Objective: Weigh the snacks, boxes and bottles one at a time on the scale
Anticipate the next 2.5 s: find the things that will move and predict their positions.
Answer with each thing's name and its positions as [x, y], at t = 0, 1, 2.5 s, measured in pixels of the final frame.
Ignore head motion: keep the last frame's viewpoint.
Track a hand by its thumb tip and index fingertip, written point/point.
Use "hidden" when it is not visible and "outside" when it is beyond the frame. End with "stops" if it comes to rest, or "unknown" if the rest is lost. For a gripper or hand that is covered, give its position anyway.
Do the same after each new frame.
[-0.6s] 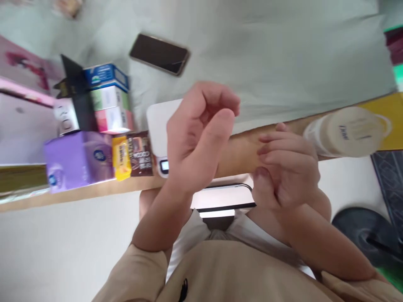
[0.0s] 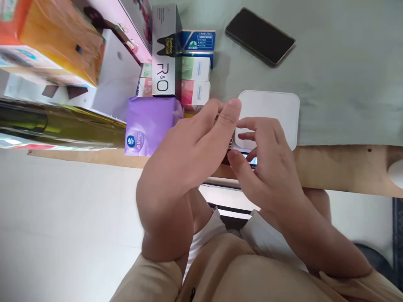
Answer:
brown cocoa snack packet: [228, 148] [260, 123] [280, 119]
left hand: [233, 102]/[223, 138] [269, 76]/[257, 116] [249, 57]/[257, 68]
right hand: [229, 152]/[230, 129] [260, 132]/[255, 115] [344, 128]/[335, 119]

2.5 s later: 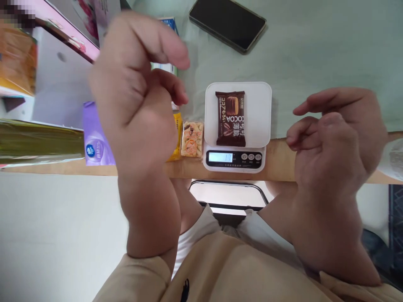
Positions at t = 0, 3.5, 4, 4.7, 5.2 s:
clear-wrapped pastry snack: [192, 139] [187, 146] [185, 141] [182, 97] [259, 95]
left hand: [168, 49]/[191, 61] [187, 101]/[188, 130] [185, 93]/[184, 126] [162, 56]/[155, 86] [242, 80]/[239, 111]
right hand: [309, 122]/[299, 112] [174, 195]/[186, 185] [175, 200]/[179, 178] [195, 172]/[196, 135] [274, 118]/[271, 95]

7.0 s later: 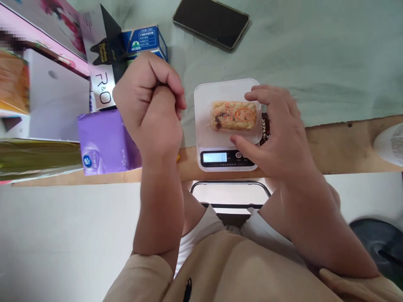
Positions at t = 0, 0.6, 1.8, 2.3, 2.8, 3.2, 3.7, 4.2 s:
clear-wrapped pastry snack: [234, 116] [316, 106] [303, 131] stops
yellow soap packet: [160, 144] [160, 144] [160, 144] [160, 144] [160, 144] [158, 146] [152, 148] [218, 95]
right hand: [237, 133]/[242, 100] [302, 121]/[325, 95] [208, 164]/[199, 154] [157, 177]/[159, 153] [144, 178]/[152, 144] [169, 163]/[157, 150] [166, 159]/[144, 139] [221, 137]/[223, 90]

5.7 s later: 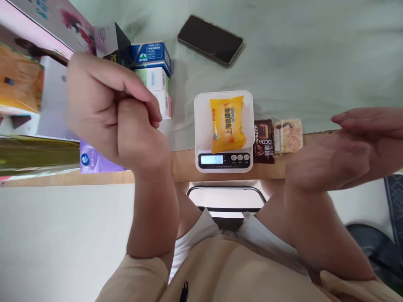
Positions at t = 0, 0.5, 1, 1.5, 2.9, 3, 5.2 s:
clear-wrapped pastry snack: [288, 136] [288, 136] [288, 136] hidden [292, 136] [290, 134] [298, 133]
yellow soap packet: [227, 123] [227, 123] [232, 121] [291, 126] [276, 122] [276, 122] [256, 146]
purple tissue pack: [98, 158] [98, 158] [98, 158] [98, 158] [98, 158] [98, 158] [103, 151]
left hand: [138, 75]/[153, 105] [201, 108]/[202, 119] [218, 123]/[212, 128] [238, 104]/[234, 118] [279, 149]/[279, 144] [279, 150]/[279, 144] [93, 131]/[84, 120]
right hand: [337, 135]/[307, 105] [255, 130]/[252, 132] [241, 134]/[240, 127] [297, 136]/[296, 136] [306, 130]/[292, 128] [304, 130]/[291, 128] [123, 193]/[132, 152]

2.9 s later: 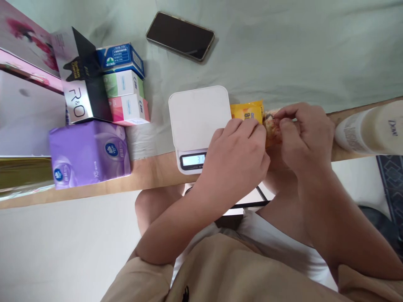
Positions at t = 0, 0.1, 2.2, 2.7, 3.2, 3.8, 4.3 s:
yellow soap packet: [247, 117] [248, 117] [231, 143] stops
purple tissue pack: [89, 154] [89, 154] [91, 160] [68, 154] [166, 87] [193, 101] [193, 101]
left hand: [257, 144]/[259, 138] [258, 145]/[259, 138] [57, 146]/[46, 136] unknown
right hand: [284, 121]/[271, 121] [283, 122]/[271, 121] [101, 207]/[108, 163] [85, 241]/[80, 162] unknown

